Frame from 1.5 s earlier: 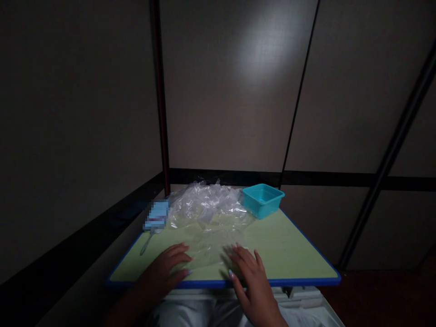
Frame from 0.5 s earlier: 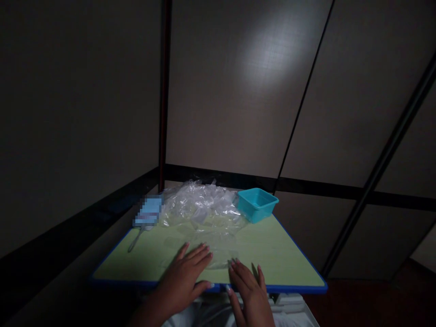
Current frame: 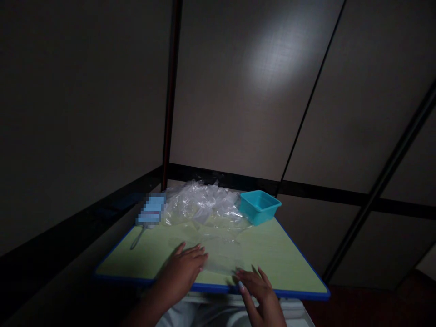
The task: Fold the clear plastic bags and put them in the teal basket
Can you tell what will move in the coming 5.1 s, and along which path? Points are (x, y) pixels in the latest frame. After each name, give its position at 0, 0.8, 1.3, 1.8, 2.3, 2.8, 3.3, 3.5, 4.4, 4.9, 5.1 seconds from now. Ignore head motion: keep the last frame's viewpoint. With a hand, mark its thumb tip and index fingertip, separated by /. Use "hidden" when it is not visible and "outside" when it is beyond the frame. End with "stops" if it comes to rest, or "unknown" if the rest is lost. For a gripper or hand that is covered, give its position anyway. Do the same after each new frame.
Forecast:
flat clear plastic bag: (221, 254) (219, 253) (214, 253) (214, 249) (216, 246) (218, 251) (216, 251) (214, 250) (213, 247) (211, 252) (211, 252)
left hand: (199, 268)/(212, 257) (191, 269)/(193, 267) (185, 267)/(183, 264) (196, 239)/(192, 239) (198, 229)/(195, 235) (199, 232)/(200, 236) (196, 232)/(195, 233) (190, 229)/(190, 227) (219, 257)/(224, 243) (210, 260)/(208, 238) (194, 257)/(193, 236)
right hand: (241, 289)/(234, 279) (248, 265)/(243, 264) (244, 268)/(245, 276) (240, 247)/(243, 258) (241, 242)/(240, 249) (242, 246)/(242, 250) (244, 248)/(244, 252) (244, 248)/(244, 252) (227, 248)/(226, 233) (227, 253)/(227, 238) (229, 254)/(230, 238)

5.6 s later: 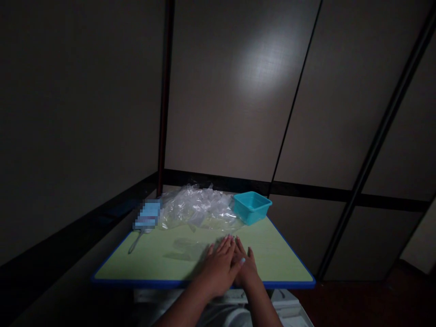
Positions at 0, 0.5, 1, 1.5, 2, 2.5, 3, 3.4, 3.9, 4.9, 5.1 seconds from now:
left hand: (240, 259)/(235, 241) (215, 256)/(211, 239) (187, 252)/(183, 236) (225, 255)/(220, 236) (224, 256)/(220, 241) (181, 250)/(182, 235) (181, 252)/(186, 238) (183, 250)/(183, 235) (224, 257)/(221, 240) (210, 263)/(214, 237) (211, 268)/(213, 246)

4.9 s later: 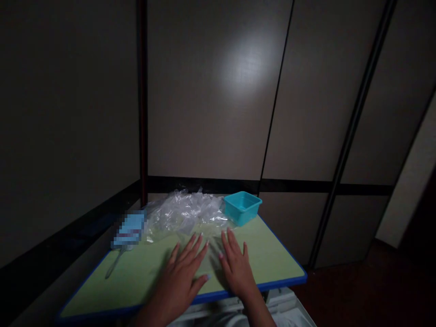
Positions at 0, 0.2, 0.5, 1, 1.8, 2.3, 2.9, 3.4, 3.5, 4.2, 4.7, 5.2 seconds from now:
flat clear plastic bag: (199, 261) (197, 261) (197, 260) (200, 260) (198, 261) (201, 259) (203, 259) (199, 257) (199, 257) (192, 254) (195, 253) (198, 255)
left hand: (202, 272)/(204, 244) (203, 277)/(205, 252) (200, 274)/(200, 249) (200, 274)/(199, 251) unknown
right hand: (220, 254)/(221, 233) (211, 268)/(210, 245) (211, 270)/(210, 244) (225, 252)/(229, 236) (225, 257)/(227, 250) (231, 252)/(229, 253) (231, 246)/(232, 254) (227, 236)/(228, 243) (225, 235)/(227, 241) (202, 231)/(201, 237) (210, 249)/(207, 245) (204, 260)/(214, 241)

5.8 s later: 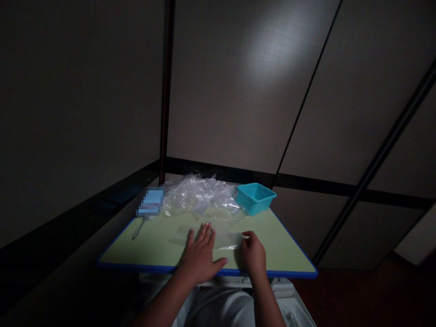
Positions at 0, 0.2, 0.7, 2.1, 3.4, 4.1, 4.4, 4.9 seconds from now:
flat clear plastic bag: (214, 240) (215, 240) (211, 237) (214, 239) (225, 241) (218, 234) (213, 231) (202, 234)
left hand: (226, 260)/(218, 231) (227, 261)/(220, 232) (212, 245)/(212, 228) (236, 267)/(241, 250) (242, 276)/(238, 245) (243, 278)/(235, 241) (224, 269)/(225, 232) (181, 223)/(190, 222)
right hand: (245, 239)/(242, 235) (245, 240)/(242, 237) (219, 246)/(218, 231) (246, 259)/(243, 250) (255, 233)/(250, 237) (236, 221)/(231, 216) (223, 224)/(223, 217) (210, 234)/(211, 219)

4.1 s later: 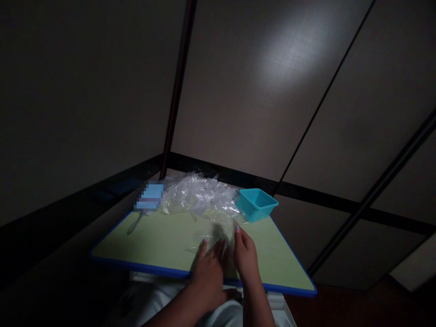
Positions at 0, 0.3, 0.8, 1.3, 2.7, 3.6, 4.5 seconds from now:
flat clear plastic bag: (217, 238) (212, 235) (200, 236) (201, 236) (206, 237) (212, 239) (213, 242)
left hand: (238, 289)/(233, 248) (220, 276)/(224, 237) (180, 223)/(188, 222) (194, 227)/(202, 229) (201, 224)/(205, 236) (208, 225)/(212, 233) (213, 234)/(210, 240)
right hand: (237, 228)/(232, 221) (223, 229)/(223, 220) (208, 237)/(210, 221) (198, 241)/(205, 223) (198, 250)/(218, 222) (196, 251)/(218, 220) (222, 254)/(226, 234)

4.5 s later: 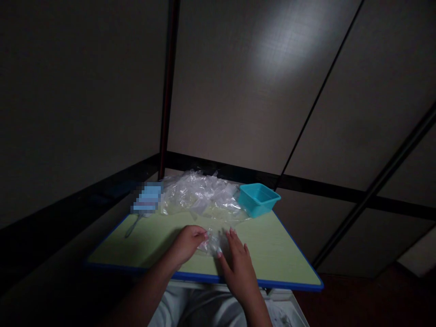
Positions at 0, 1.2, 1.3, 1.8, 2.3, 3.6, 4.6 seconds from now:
flat clear plastic bag: (214, 242) (209, 241) (208, 241) (205, 245) (208, 245) (208, 244) (204, 242)
left hand: (213, 234)/(211, 239) (198, 239)/(200, 232) (198, 239)/(199, 231) (189, 235)/(194, 222) (208, 259)/(211, 239) (232, 272)/(240, 249) (202, 251)/(207, 230)
right hand: (223, 254)/(227, 232) (225, 257)/(225, 230) (226, 258)/(224, 230) (227, 261)/(219, 230) (224, 262)/(218, 232) (218, 291)/(214, 259) (208, 259)/(211, 235)

